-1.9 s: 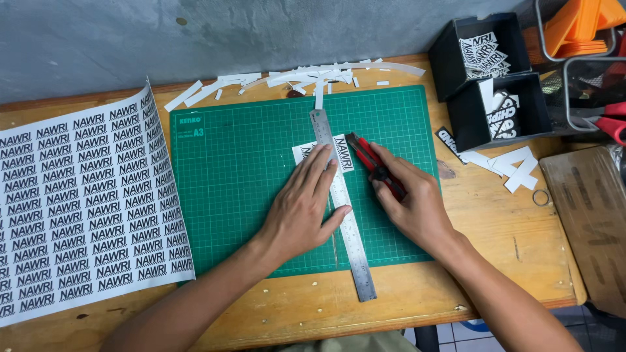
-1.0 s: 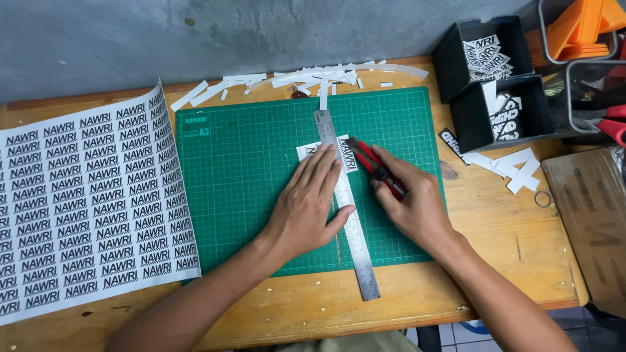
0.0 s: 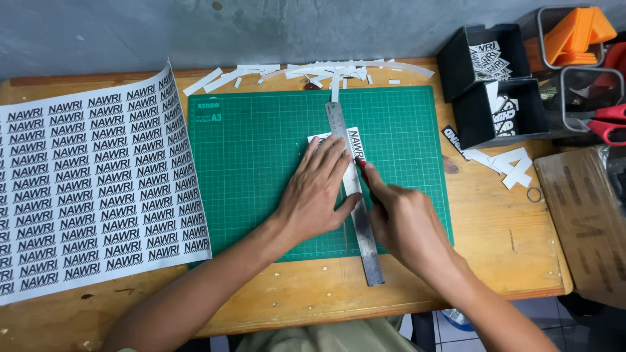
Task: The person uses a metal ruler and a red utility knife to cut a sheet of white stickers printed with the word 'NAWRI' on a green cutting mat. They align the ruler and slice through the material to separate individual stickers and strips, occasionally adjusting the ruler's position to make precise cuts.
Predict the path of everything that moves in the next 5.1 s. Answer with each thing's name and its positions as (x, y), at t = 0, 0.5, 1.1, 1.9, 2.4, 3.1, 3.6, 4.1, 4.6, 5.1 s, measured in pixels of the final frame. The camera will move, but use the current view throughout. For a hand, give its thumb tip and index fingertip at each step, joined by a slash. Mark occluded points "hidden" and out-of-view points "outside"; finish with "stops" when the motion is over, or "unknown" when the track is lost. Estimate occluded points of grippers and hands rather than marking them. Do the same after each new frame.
red utility knife: (366, 176) (393, 166) (446, 149) (533, 108) (478, 141) (410, 148) (410, 143) (399, 144) stops
white NAWRI sticker: (357, 145) (357, 145) (418, 110) (481, 62) hidden hidden hidden hidden hidden hidden
white NAWRI sticker strip: (316, 145) (316, 145) (316, 145) (316, 145) (316, 145) (329, 152) (332, 145) hidden hidden hidden
left hand: (361, 197)/(350, 156) (361, 197)/(356, 148) (379, 175)/(421, 118) (445, 118)/(489, 51) (384, 157)/(400, 110) (355, 205)/(336, 156) (367, 201)/(351, 146) (367, 192)/(350, 138) stops
right hand: (380, 207)/(366, 168) (395, 180)/(390, 146) (440, 164)/(443, 125) (526, 122)/(536, 86) (474, 158)/(476, 120) (410, 161)/(408, 127) (405, 154)/(410, 121) (397, 158)/(400, 123) stops

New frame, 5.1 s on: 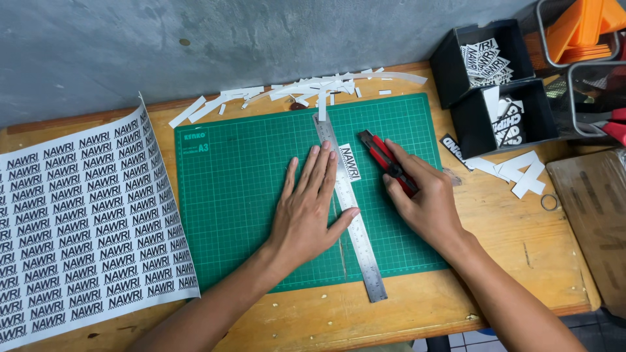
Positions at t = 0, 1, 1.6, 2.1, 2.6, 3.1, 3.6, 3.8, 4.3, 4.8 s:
red utility knife: (385, 160) (387, 162) (386, 162) (364, 166) (352, 163) (355, 162) (349, 163) (349, 162) (361, 162) (380, 150)
right hand: (388, 176)/(386, 142) (389, 177)/(387, 143) (388, 178)/(387, 142) (370, 184)/(366, 149) (364, 185)/(354, 150) (368, 182)/(355, 149) (367, 187)/(349, 150) (369, 187)/(347, 149) (368, 184)/(357, 147) (377, 164)/(368, 127)

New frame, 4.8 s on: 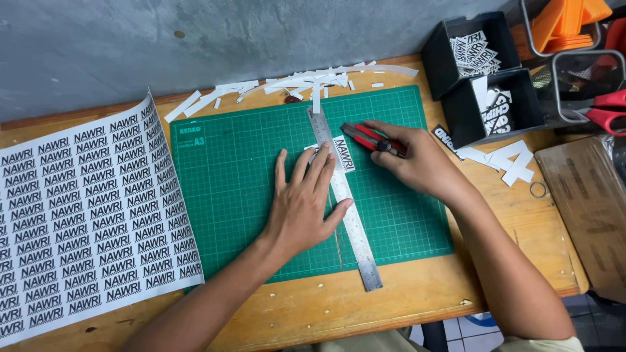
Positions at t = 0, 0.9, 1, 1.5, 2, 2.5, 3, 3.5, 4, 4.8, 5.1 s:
red utility knife: (375, 141) (349, 158) (348, 158) (361, 193) (441, 163) (420, 153) (426, 128) (502, 109) (506, 111) (443, 141) (415, 147)
white NAWRI sticker: (344, 154) (344, 154) (344, 154) (391, 172) (400, 99) (400, 99) (401, 96) (477, 53) (486, 55) (469, 43) (469, 43)
left hand: (352, 201)/(334, 159) (350, 203)/(334, 158) (350, 204)/(334, 158) (350, 202)/(335, 161) (358, 206)/(349, 167) (369, 209)/(360, 170) (407, 154)/(406, 117) (469, 130)/(458, 118) (481, 128)/(471, 118) (365, 190)/(346, 142) (345, 225)/(319, 175)
right hand: (372, 155)/(362, 119) (356, 178)/(348, 139) (358, 179)/(347, 139) (377, 228)/(363, 183) (433, 178)/(440, 145) (418, 167)/(420, 138) (423, 139)/(432, 110) (488, 120)/(514, 82) (495, 120)/(516, 87) (435, 152)/(446, 118) (408, 158)/(413, 125)

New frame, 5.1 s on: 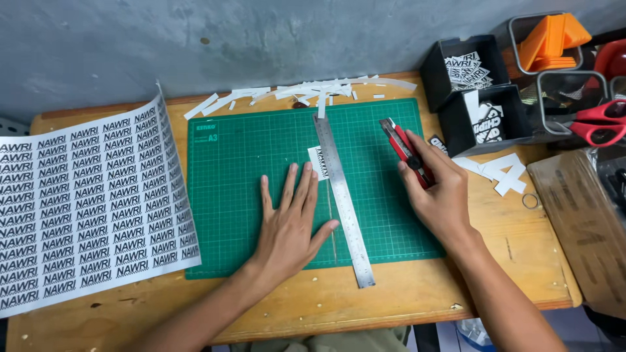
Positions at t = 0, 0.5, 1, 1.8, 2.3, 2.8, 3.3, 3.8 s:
red utility knife: (407, 153) (396, 154) (393, 156) (385, 159) (375, 162) (375, 156) (376, 155) (382, 151)
white NAWRI sticker strip: (319, 163) (328, 153) (325, 154) hidden hidden hidden hidden hidden
left hand: (339, 223)/(317, 175) (359, 217)/(337, 167) (363, 225)/(351, 172) (372, 210)/(338, 142) (366, 216)/(337, 155) (360, 212)/(343, 154) stops
right hand: (401, 162)/(406, 132) (390, 164)/(394, 135) (389, 165)/(391, 137) (381, 168)/(383, 139) (373, 173)/(373, 142) (374, 170)/(375, 137) (376, 168)/(378, 137) (377, 167)/(383, 135)

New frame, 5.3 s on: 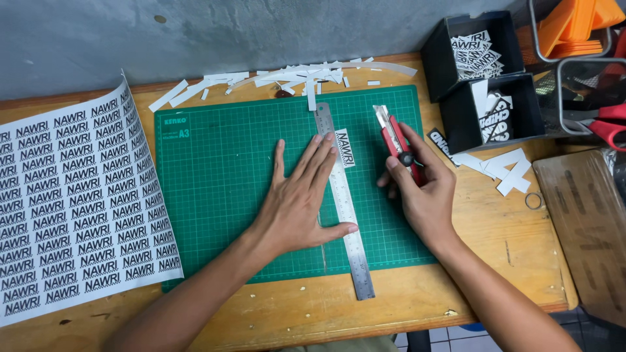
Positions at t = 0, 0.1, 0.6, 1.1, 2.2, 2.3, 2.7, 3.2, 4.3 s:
red utility knife: (398, 145) (401, 144) (396, 145) (396, 146) (369, 156) (361, 156) (345, 152) (358, 192) (489, 139)
white NAWRI sticker: (345, 148) (345, 148) (345, 148) (345, 148) (345, 148) (345, 148) (345, 148) (381, 163) (456, 89)
left hand: (359, 229)/(337, 151) (359, 229)/(337, 154) (360, 230)/(336, 157) (361, 226)/(335, 155) (359, 229)/(334, 157) (359, 229)/(334, 157) (358, 232)/(334, 158) (357, 232)/(335, 159) (430, 160)/(460, 102)
right hand: (391, 160)/(401, 125) (392, 160)/(399, 131) (388, 160)/(398, 127) (387, 161)/(396, 128) (370, 172)/(371, 134) (361, 172)/(362, 133) (353, 173)/(347, 131) (373, 222)/(361, 179) (474, 159)/(489, 116)

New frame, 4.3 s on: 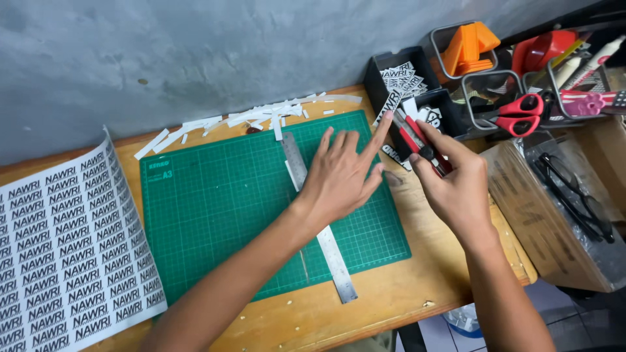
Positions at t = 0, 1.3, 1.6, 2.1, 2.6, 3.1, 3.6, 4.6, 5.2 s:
red utility knife: (421, 142) (372, 145) (348, 161) (338, 165) stops
metal ruler: (318, 216) (314, 221) (307, 226) (308, 222) stops
white NAWRI sticker: (388, 107) (395, 69) stops
left hand: (380, 167)/(391, 116) (334, 235)/(309, 176) (326, 246)/(292, 179) (317, 229)/(289, 170) stops
right hand: (414, 160)/(416, 124) (371, 158)/(370, 125) (346, 173)/(340, 141) (336, 177)/(332, 149) stops

